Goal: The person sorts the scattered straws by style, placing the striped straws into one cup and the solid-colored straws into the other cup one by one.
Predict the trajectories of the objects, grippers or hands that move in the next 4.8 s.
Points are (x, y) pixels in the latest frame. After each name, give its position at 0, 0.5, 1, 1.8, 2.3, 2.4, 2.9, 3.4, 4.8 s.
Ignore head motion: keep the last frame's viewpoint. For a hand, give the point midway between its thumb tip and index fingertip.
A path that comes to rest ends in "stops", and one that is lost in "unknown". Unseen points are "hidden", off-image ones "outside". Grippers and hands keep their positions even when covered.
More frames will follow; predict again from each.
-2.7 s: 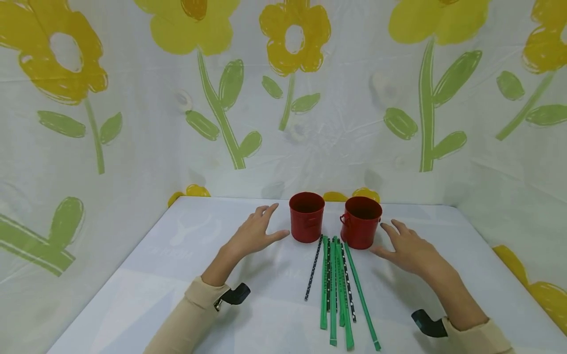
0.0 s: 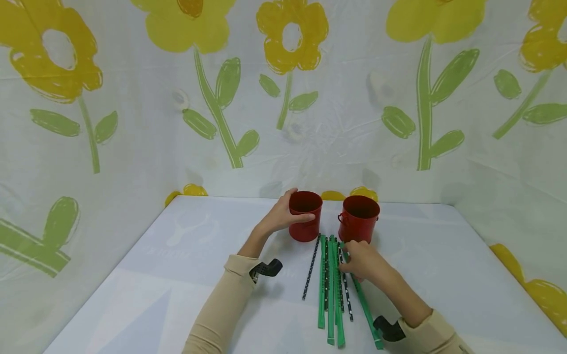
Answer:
black patterned straw: (345, 280) (342, 280) (341, 281) (341, 280) (342, 278) (343, 277) (340, 265) (338, 248) (309, 169)
right hand: (339, 263) (337, 267) (332, 268) (331, 268) (331, 264) (331, 262) (332, 251) (333, 239) (308, 163)

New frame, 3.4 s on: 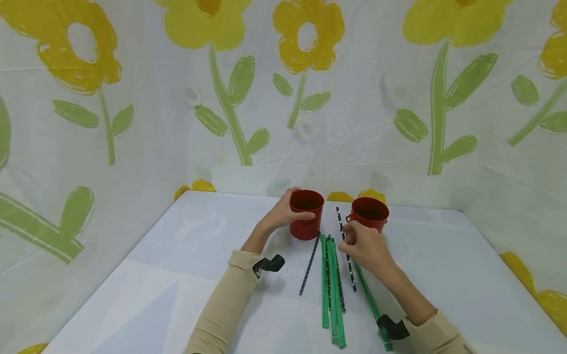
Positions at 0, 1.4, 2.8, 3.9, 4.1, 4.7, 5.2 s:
black patterned straw: (346, 249) (321, 169) (306, 189) stops
right hand: (342, 240) (320, 163) (312, 178) (313, 192) (313, 199) (315, 221) (311, 239)

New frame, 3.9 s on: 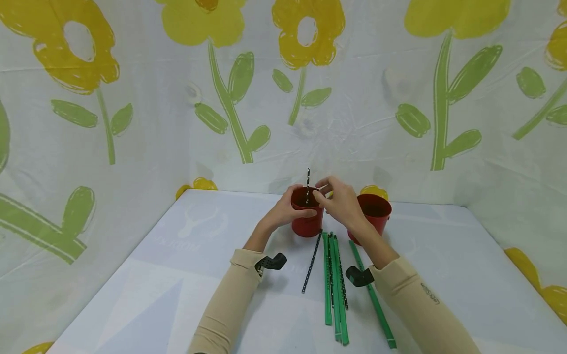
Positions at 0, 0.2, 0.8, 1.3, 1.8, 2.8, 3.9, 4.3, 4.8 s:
right hand: (314, 190) (314, 196) (317, 218) (313, 236) (310, 252) (313, 258) (312, 260) (313, 258) (315, 254)

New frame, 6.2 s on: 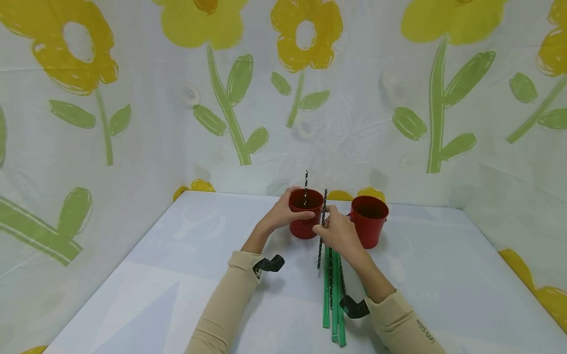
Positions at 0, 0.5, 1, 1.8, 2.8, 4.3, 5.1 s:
black patterned straw: (322, 229) (323, 216) (320, 206) (317, 175) (317, 173) (309, 188) (309, 188)
right hand: (319, 220) (320, 210) (318, 201) (316, 176) (316, 173) (319, 187) (321, 203)

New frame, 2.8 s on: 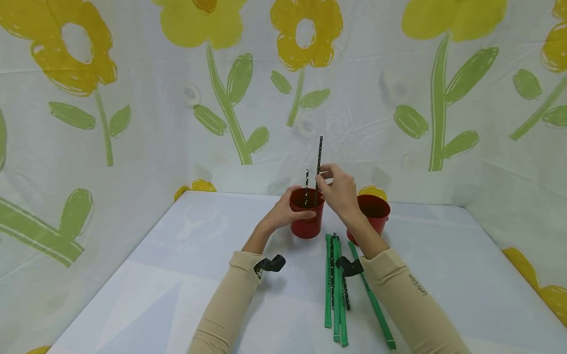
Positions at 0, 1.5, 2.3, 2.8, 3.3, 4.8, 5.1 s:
black patterned straw: (318, 172) (309, 187) stops
right hand: (316, 172) (319, 186) (322, 202) (324, 218) (322, 238) (327, 257) (325, 260)

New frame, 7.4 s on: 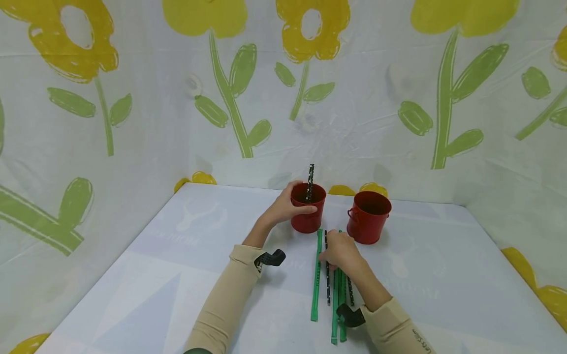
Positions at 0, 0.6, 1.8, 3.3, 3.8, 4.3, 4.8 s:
black patterned straw: (328, 267) (330, 262) (331, 246) (332, 221) (332, 213) stops
right hand: (321, 255) (324, 248) (325, 232) (330, 220) stops

